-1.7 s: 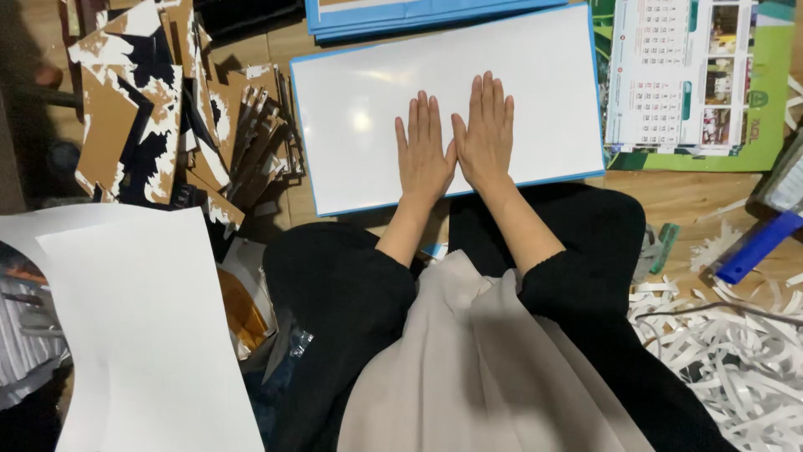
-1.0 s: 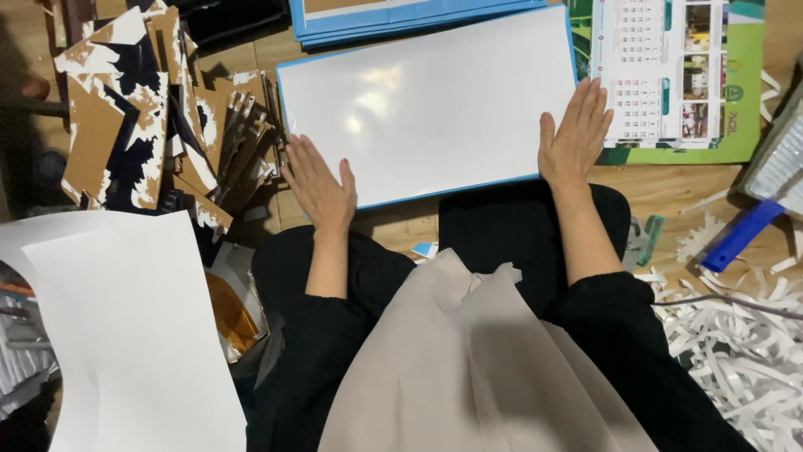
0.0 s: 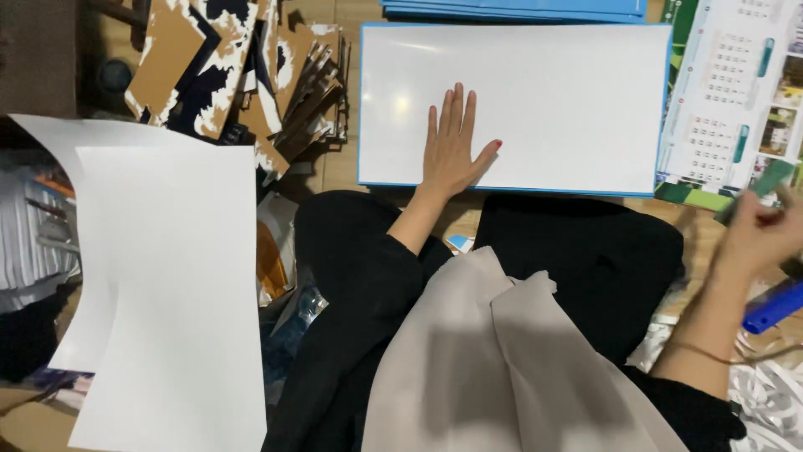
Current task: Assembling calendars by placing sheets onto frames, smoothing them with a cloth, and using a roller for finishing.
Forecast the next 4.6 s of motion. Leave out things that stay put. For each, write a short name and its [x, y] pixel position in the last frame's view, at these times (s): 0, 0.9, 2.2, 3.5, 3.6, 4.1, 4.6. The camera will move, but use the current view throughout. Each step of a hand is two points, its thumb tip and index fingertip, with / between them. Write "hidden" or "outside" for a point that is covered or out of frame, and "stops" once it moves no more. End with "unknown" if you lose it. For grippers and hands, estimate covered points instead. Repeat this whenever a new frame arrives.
green utility knife: [757, 191] [466, 171] [353, 18] [633, 10] [582, 8] [571, 27] [725, 4]
left hand: [499, 141]/[472, 93] [480, 85]/[459, 63] [511, 174]/[512, 128] [515, 167]/[513, 118] [515, 170]/[514, 123] [517, 172]/[514, 126] [541, 154]/[543, 90]
right hand: [750, 193]/[775, 183] [471, 191]/[476, 181] [377, 37]/[377, 31] [626, 37]/[646, 26] [591, 2]/[587, 30] [568, 56]/[575, 43] [712, 35]/[727, 14]

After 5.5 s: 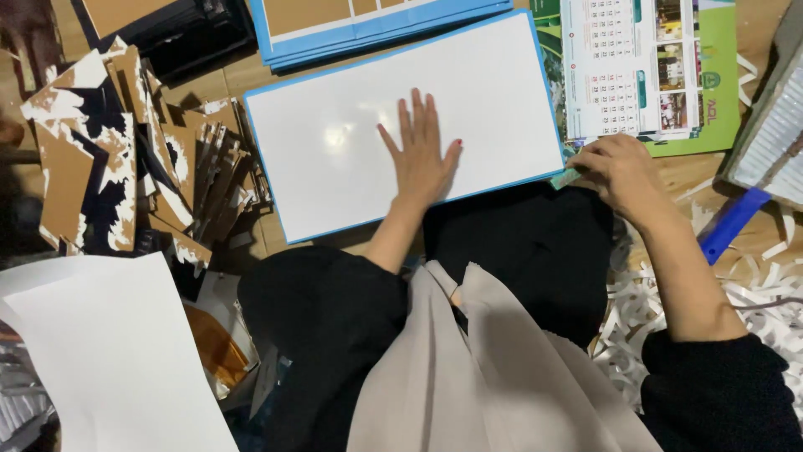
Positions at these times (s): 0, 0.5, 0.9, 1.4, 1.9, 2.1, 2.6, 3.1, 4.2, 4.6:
green utility knife: [567, 178] [374, 213] [508, 171] [588, 198] [655, 221] [679, 229] stops
grey cloth: hidden [616, 248] [616, 248] [616, 248] [614, 174] [469, 135] [403, 72] [415, 146] [420, 108] [446, 190]
left hand: [460, 140]/[430, 97] [308, 173]/[279, 145] [301, 172]/[273, 145] [302, 176]/[274, 147] [351, 163]/[325, 124] [363, 160]/[335, 124] [351, 156]/[329, 122] stops
right hand: [579, 177]/[571, 165] [380, 228]/[386, 213] [509, 178]/[522, 172] [658, 185]/[689, 207] [616, 151]/[625, 140] [445, 160]/[443, 158] [361, 80]/[359, 82] [388, 196]/[388, 201] [414, 139]/[421, 147] [460, 198]/[464, 196]

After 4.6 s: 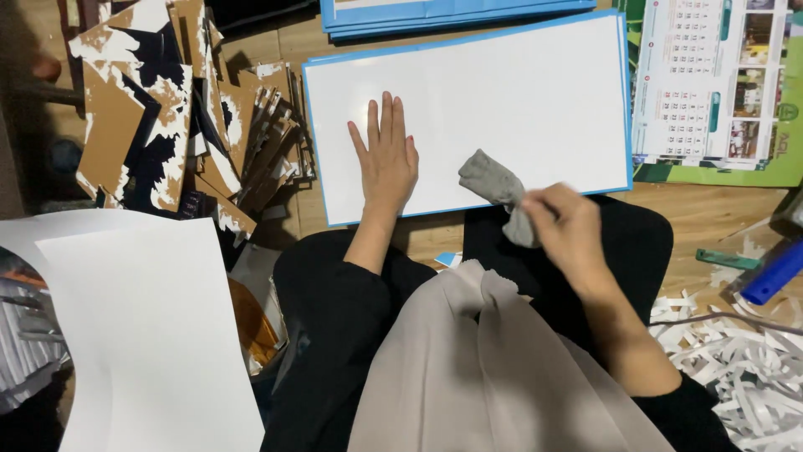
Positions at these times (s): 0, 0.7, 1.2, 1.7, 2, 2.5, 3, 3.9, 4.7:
grey cloth: [502, 191] [482, 136] [488, 244] [471, 217] [469, 156] [452, 205] [489, 245] [332, 83] [403, 79]
left hand: [410, 138]/[398, 101] [409, 138]/[397, 100] [409, 140]/[398, 101] [409, 141]/[396, 104] [409, 137]/[397, 99] [409, 138]/[396, 100] [408, 138]/[393, 100] [417, 153]/[418, 141] [417, 152]/[421, 127]
right hand: [521, 202]/[525, 200] [495, 46]/[490, 48] [508, 205]/[507, 205] [462, 137]/[465, 140] [464, 52]/[460, 54] [466, 154]/[475, 170] [502, 211]/[496, 207] [348, 115]/[333, 99] [315, 73]/[319, 79]

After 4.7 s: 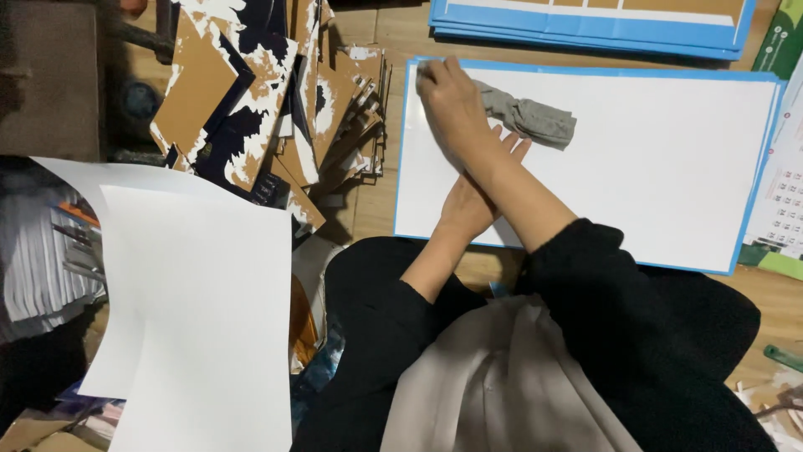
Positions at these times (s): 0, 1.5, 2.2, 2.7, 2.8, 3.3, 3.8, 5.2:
white board with blue border: [582, 163] [582, 163] [582, 163] [582, 163] [582, 163] [582, 163] [567, 166] [546, 208]
grey cloth: [521, 113] [552, 224] [628, 162] [776, 118] [790, 157] outside [736, 327] [780, 342]
left hand: [501, 182]/[515, 160] [500, 201]/[486, 153] [465, 163]/[465, 127] [487, 157]/[461, 121] [486, 158]/[460, 122] [438, 187]/[398, 150] [399, 198]/[383, 183] [438, 243]/[411, 201]
right hand: [423, 83]/[426, 90] [554, 253]/[548, 253] [534, 169]/[525, 156] [694, 117]/[724, 92] [704, 156]/[744, 134] outside [722, 331]/[741, 323] [696, 276]/[714, 267]

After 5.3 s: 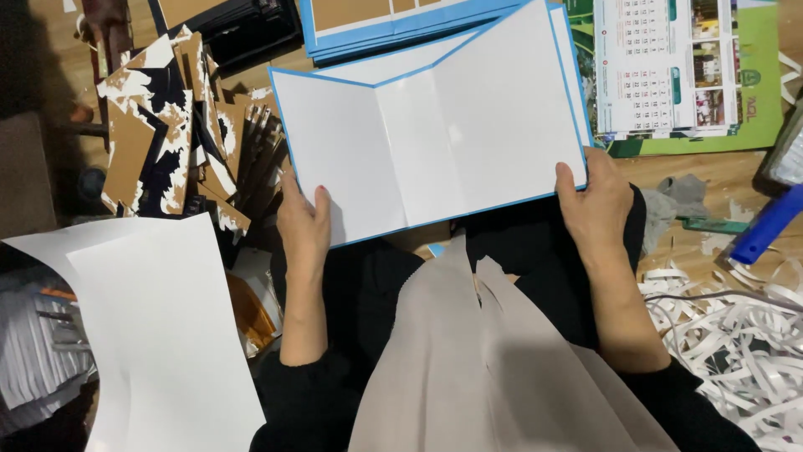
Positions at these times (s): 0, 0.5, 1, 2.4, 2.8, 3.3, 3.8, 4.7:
white board with blue border: [424, 151] [420, 148] [426, 145] [432, 136] [425, 135] [439, 152] [435, 161] [415, 10]
left hand: [322, 190]/[299, 169] [324, 188]/[303, 163] [319, 189]/[294, 163] [357, 171]/[337, 132] [365, 165]/[350, 123] [369, 176]/[356, 139] [346, 184]/[324, 156] [211, 42]/[182, 3]
right hand: [562, 165]/[579, 157] [532, 177]/[559, 153] [432, 238]/[448, 185] [423, 176]/[422, 141] [422, 120]/[408, 78] [441, 223]/[433, 197] [511, 234]/[508, 235] [589, 46]/[632, 32]

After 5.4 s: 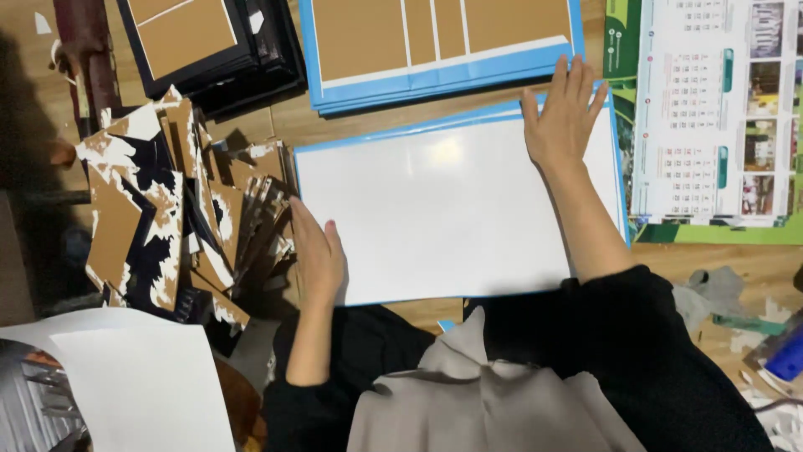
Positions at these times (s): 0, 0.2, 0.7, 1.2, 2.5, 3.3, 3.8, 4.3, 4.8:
brown cardboard frame with blue border: [438, 38] [438, 38] [438, 38] [438, 38] [438, 38] [438, 38] [438, 38] [436, 64] [420, 60]
left hand: [328, 222]/[293, 201] [328, 222]/[288, 202] [424, 202]/[401, 165] [372, 214]/[343, 179] [353, 239]/[323, 213] [308, 269]/[262, 274] [356, 190]/[325, 163] [337, 81]/[308, 75] [321, 77]/[304, 90]
right hand: [528, 90]/[562, 57] [522, 81]/[552, 50] [450, 177]/[470, 130] [493, 182]/[528, 137] [599, 243]/[642, 215] [608, 225]/[661, 206] [495, 161]/[519, 120] unknown

